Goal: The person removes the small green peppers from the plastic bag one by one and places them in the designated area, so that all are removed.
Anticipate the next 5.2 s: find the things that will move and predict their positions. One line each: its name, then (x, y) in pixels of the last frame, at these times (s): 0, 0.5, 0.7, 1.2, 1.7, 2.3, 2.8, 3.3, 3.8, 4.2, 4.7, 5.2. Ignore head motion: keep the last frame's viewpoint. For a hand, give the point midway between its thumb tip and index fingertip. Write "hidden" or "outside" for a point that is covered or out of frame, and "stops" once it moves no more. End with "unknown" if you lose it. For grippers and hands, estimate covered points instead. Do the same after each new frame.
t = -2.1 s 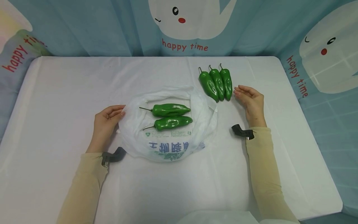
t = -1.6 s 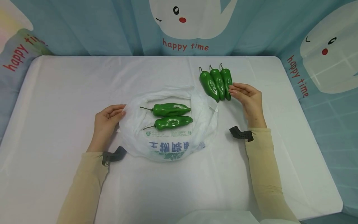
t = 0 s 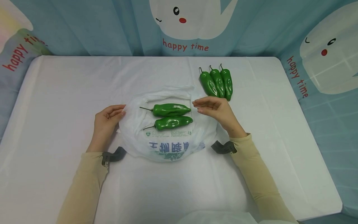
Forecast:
right hand: (193, 107) (186, 112) (184, 115) (182, 117) (182, 118) (180, 124) (179, 125) (179, 125) (181, 125) stops

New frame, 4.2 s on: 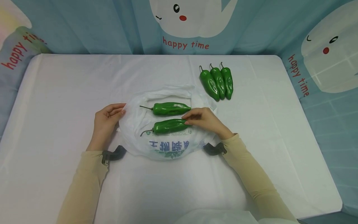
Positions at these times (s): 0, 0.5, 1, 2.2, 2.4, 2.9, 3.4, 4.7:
green pepper: (171, 126) (171, 126) (171, 125) (167, 124) (167, 124) (168, 124) (172, 118) (186, 100)
right hand: (181, 122) (181, 121) (181, 121) (175, 126) (174, 126) (177, 126) (181, 119) (194, 105)

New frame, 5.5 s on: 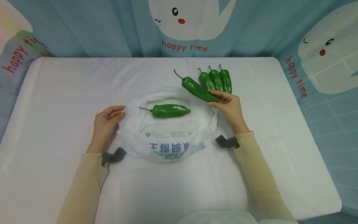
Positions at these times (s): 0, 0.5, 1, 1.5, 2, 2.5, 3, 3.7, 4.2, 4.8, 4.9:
green pepper: (198, 91) (210, 86) (220, 81) (228, 78) (233, 76) (236, 79) (238, 85) stops
right hand: (206, 97) (216, 91) (225, 88) (231, 86) (235, 86) (239, 88) (240, 90) stops

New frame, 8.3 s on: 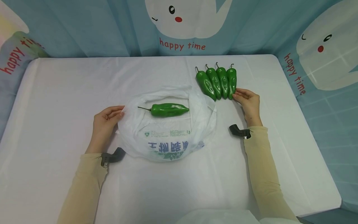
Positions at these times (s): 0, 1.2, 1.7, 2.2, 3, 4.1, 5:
right hand: (232, 91) (235, 90) (237, 87) (233, 84) (216, 87) (187, 106) (180, 110)

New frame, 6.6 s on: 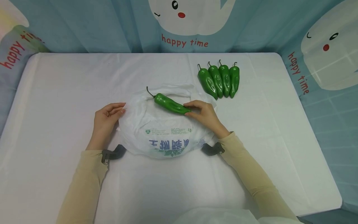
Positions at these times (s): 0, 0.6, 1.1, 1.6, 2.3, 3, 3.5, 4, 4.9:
green pepper: (171, 105) (171, 105) (170, 108) (173, 113) (174, 118) (174, 118) (175, 115) (177, 111) (181, 105)
right hand: (181, 110) (182, 110) (182, 112) (187, 115) (176, 122) (176, 121) (178, 117) (180, 114) (184, 108)

